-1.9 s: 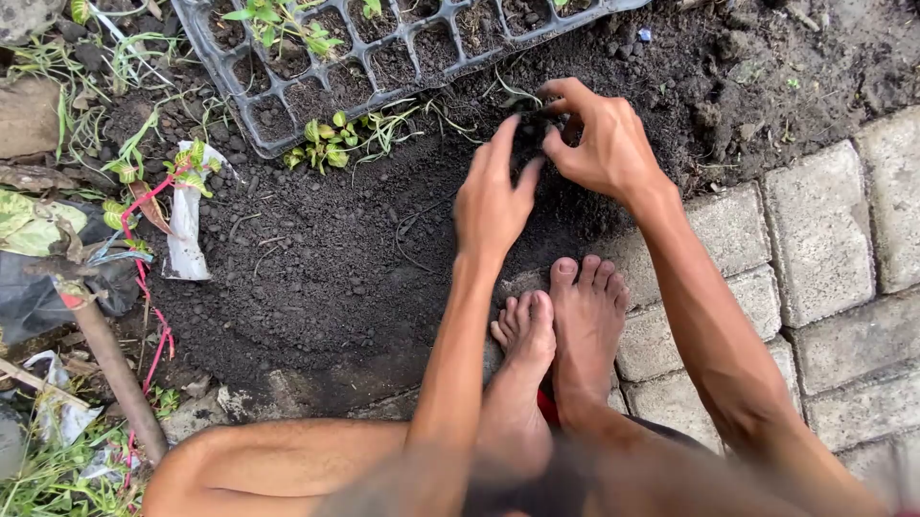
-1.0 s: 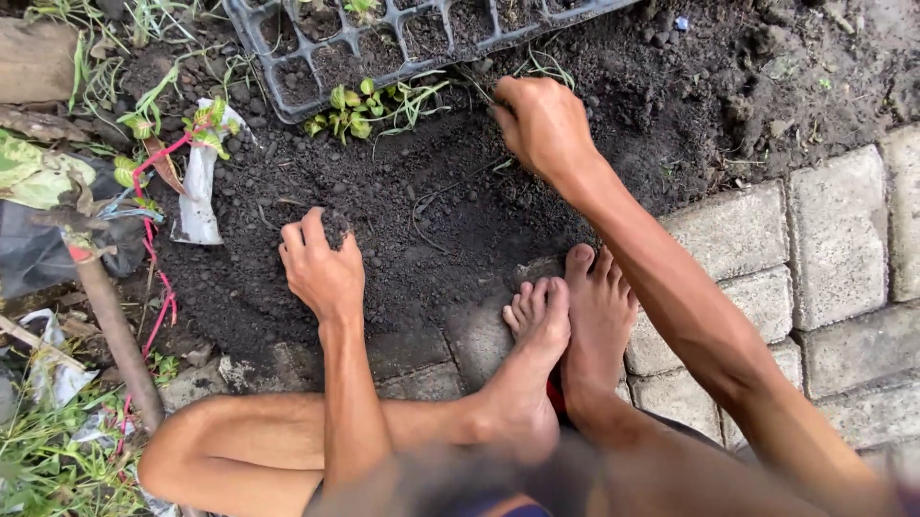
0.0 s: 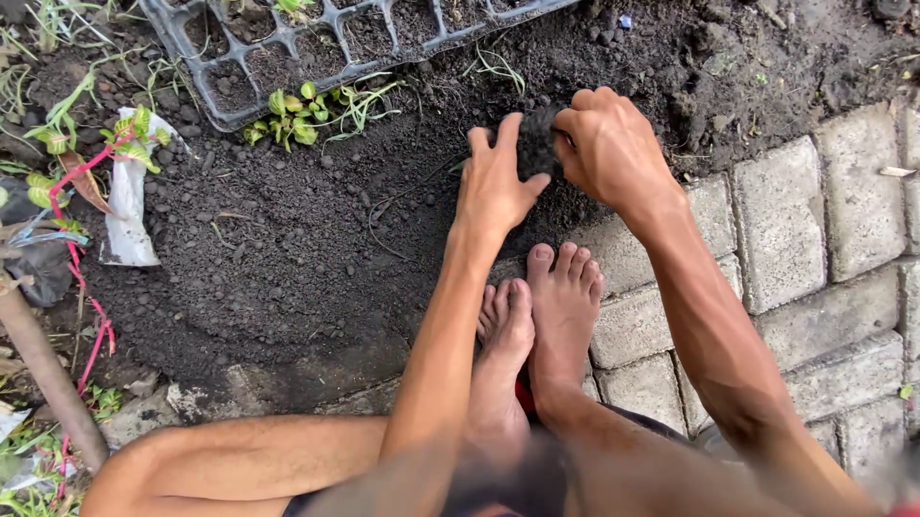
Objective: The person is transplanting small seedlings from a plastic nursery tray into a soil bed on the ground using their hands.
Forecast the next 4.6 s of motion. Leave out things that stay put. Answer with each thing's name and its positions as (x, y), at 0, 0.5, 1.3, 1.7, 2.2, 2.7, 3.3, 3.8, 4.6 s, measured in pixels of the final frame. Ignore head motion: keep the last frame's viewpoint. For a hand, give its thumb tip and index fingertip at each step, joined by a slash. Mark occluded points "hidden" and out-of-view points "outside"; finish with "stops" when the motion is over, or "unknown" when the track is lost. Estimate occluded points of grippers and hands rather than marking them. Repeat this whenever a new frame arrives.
long thin grass-like seedling: (365, 102) (365, 102) (353, 120) (446, 125) (468, 104) (468, 121) (511, 71) (487, 101) (343, 105)
left hand: (536, 183)/(517, 114) (533, 160)/(544, 117) (324, 233)/(260, 221) (285, 254)/(257, 248) (477, 168)/(438, 114) (476, 154)/(470, 110) (405, 190)/(391, 164) (468, 182)/(460, 145) (357, 164)/(352, 148)
right hand: (569, 138)/(568, 135) (561, 141)/(561, 143) (393, 105)/(386, 101) (471, 132)/(463, 108) (479, 126)/(489, 138) (489, 136)/(491, 141) (519, 80)/(515, 82) (488, 131)/(481, 124) (467, 132)/(477, 92)

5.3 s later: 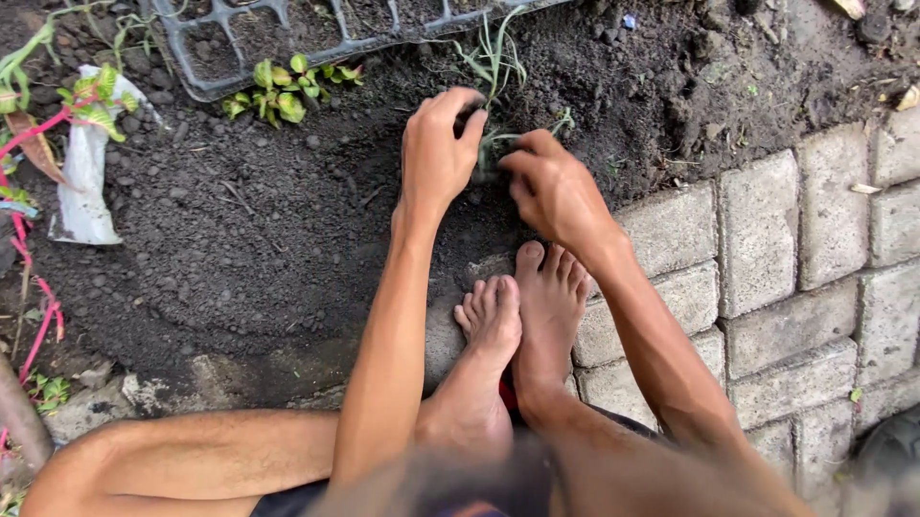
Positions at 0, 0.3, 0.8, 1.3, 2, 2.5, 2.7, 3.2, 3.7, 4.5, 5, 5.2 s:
long thin grass-like seedling: (492, 65) (523, 63) (504, 53) (469, 96) (478, 110) (488, 87) (487, 109) (481, 98) stops
curly thin grass-like seedling: (492, 148) (469, 189) (469, 189) (469, 189) (469, 189) (469, 189) (469, 189) (466, 194) (475, 181) (510, 149) (504, 153) (502, 161)
left hand: (479, 118)/(478, 101) (441, 138)/(430, 100) (299, 171)/(216, 159) (401, 182)/(389, 160) (471, 154)/(468, 101) (479, 127)/(501, 81) (483, 134)/(509, 91) (339, 250)/(253, 212) (340, 210)/(289, 194) (522, 201)/(503, 145) (510, 190)/(504, 155) (417, 230)/(394, 199)
right hand: (524, 186)/(505, 166) (513, 135)/(518, 116) (498, 100)/(500, 104) (491, 114)/(488, 105) (496, 113)/(495, 117) (496, 115)/(492, 100) (499, 133)/(498, 102) (494, 205)/(481, 190) (499, 188)/(491, 177) (524, 174)/(524, 156) (520, 177)/(521, 148) (490, 178)/(493, 141)

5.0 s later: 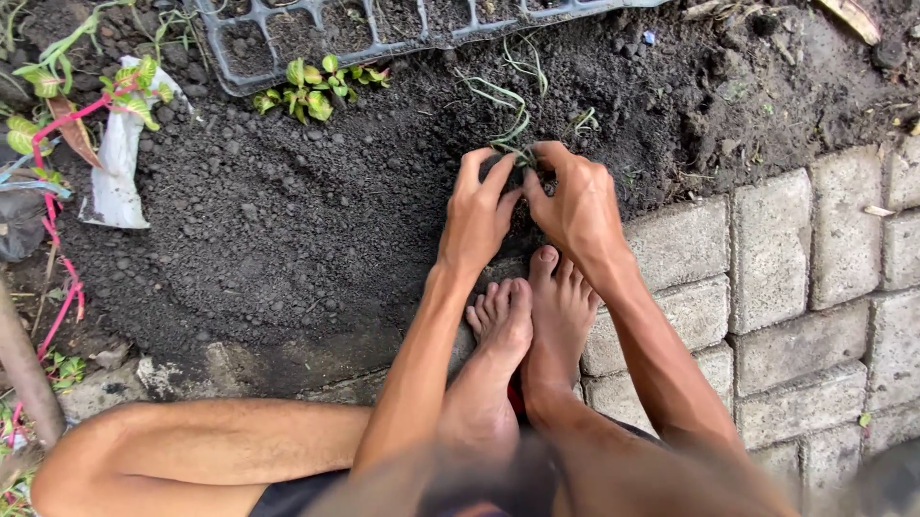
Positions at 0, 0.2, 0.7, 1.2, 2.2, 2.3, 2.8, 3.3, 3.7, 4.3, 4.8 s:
small leafy green seedling: (368, 76) (368, 76) (386, 84) (416, 84) (458, 139) (454, 141) (450, 144) stops
small leafy green seedling: hidden hidden hidden (349, 90) (349, 90) (349, 90) (349, 90) (359, 91) (412, 143) (457, 191) (464, 189)
left hand: (517, 192)/(513, 158) (426, 225)/(406, 193) (404, 200)/(342, 155) (425, 207)/(382, 184) (458, 187)/(422, 123) (449, 179)/(423, 133) (450, 179)/(434, 138) (400, 260)/(316, 213) (472, 200)/(374, 162) (457, 246)/(440, 216) (466, 238)/(448, 190)
right hand: (529, 178)/(531, 151) (501, 176)/(505, 141) (427, 89)/(409, 77) (431, 109)/(417, 88) (468, 144)/(456, 134) (467, 147)/(455, 130) (467, 148)/(455, 127) (413, 91)/(400, 83) (422, 148)/(424, 137) (470, 211)/(468, 193) (477, 211)/(473, 193)

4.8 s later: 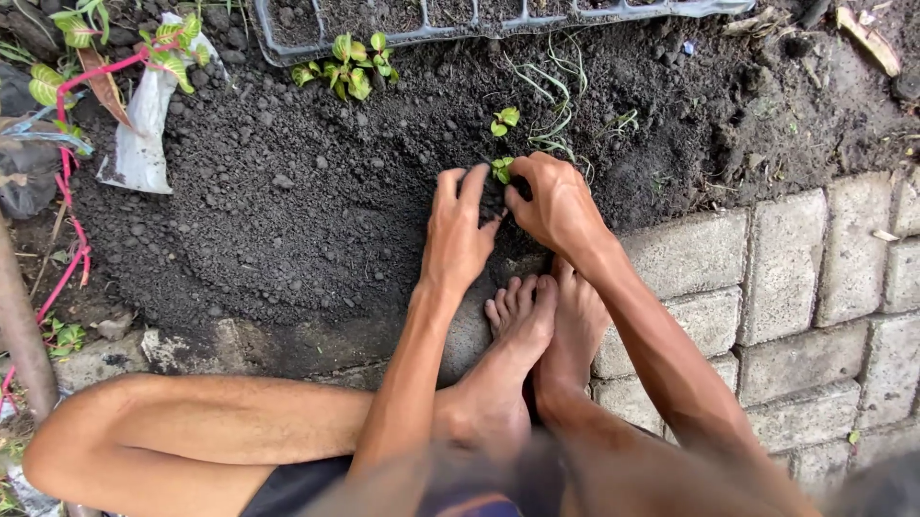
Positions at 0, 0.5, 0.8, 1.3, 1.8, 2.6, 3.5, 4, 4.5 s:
small leafy green seedling: (379, 56) (379, 56) (379, 56) (431, 122) (455, 126) (464, 123) (460, 117) hidden hidden
small yellow-green leafy seedling: hidden hidden hidden (408, 67) (408, 67) (408, 67) (408, 67) (436, 102) (464, 136)
left hand: (497, 220)/(485, 170) (484, 209)/(475, 185) (389, 236)/(356, 208) (287, 154)/(191, 136) (453, 163)/(410, 130) (466, 166)/(436, 136) (469, 154)/(452, 121) (407, 200)/(372, 168) (462, 195)/(387, 157)
right hand: (512, 194)/(508, 176) (496, 159)/(505, 134) (384, 76)/(411, 65) (439, 130)/(432, 112) (476, 134)/(460, 126) (477, 126)/(459, 117) (478, 126)/(459, 112) (402, 75)/(421, 61) (478, 161)/(476, 155)

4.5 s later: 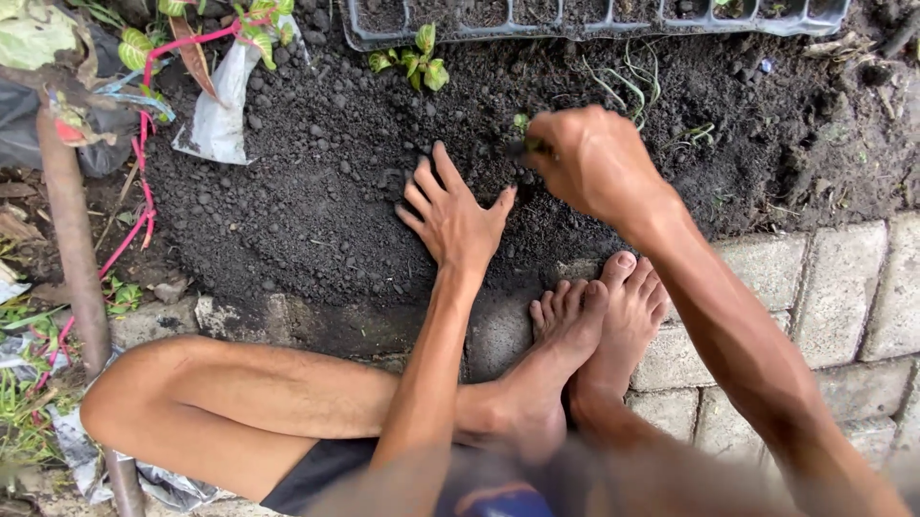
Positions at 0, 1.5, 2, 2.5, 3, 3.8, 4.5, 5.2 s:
small yellow-green leafy seedling: (526, 134) (517, 172) stops
leafy green seedling: (431, 68) (431, 68) (426, 78) (460, 109) (466, 117) (475, 125) stops
left hand: (508, 193)/(439, 148) (507, 211)/(505, 174) (392, 171)/(329, 141) (505, 222)/(426, 168) (500, 203)/(459, 154) (480, 158)/(430, 107) (482, 154)/(467, 114) (495, 208)/(421, 153)
right hand: (536, 160)/(534, 154) (471, 78)/(478, 43) (448, 94)/(451, 87) (481, 112)/(478, 101) (491, 119)/(469, 112) (495, 126)/(470, 113) (483, 125)/(475, 110) (455, 75)/(443, 59)

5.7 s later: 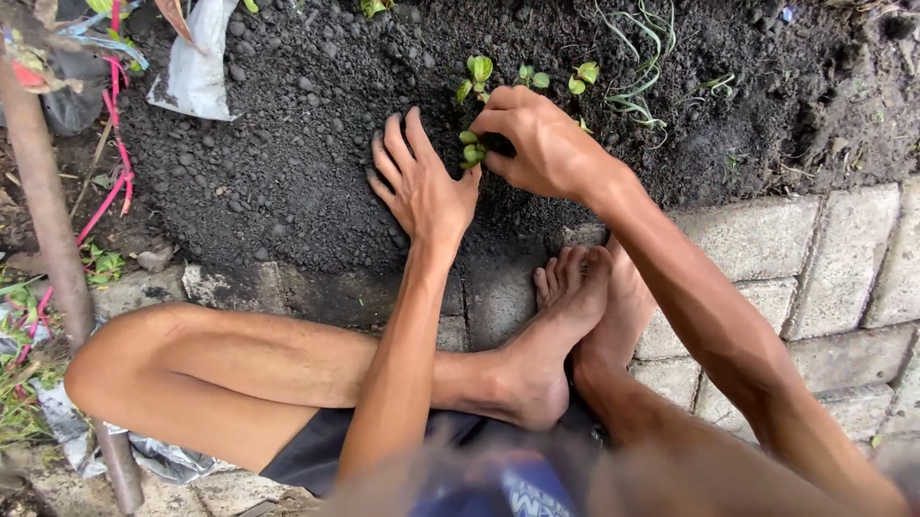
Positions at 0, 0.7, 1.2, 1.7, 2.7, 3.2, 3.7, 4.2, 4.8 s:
small leafy green seedling: (375, 7) (375, 7) (375, 7) (389, 42) (411, 96) (421, 94) (432, 88) (432, 75) hidden
tiny green seedling: hidden hidden hidden hidden (395, 7) (395, 7) (395, 7) (395, 7) (382, 29)
left hand: (475, 168)/(410, 113) (488, 176)/(462, 126) (491, 180)/(471, 142) (500, 245)/(416, 166) (334, 126)/(252, 123) (387, 61)/(327, 18) (426, 129)/(393, 74) (434, 118)/(413, 78) (403, 96)/(375, 18)
right hand: (495, 157)/(478, 131) (504, 151)/(487, 132) (494, 126)/(480, 109) (411, 19)/outside (443, 100)/(426, 82) (450, 95)/(434, 86) (449, 93)/(442, 90) (463, 59)/(423, 36) (416, 14)/outside

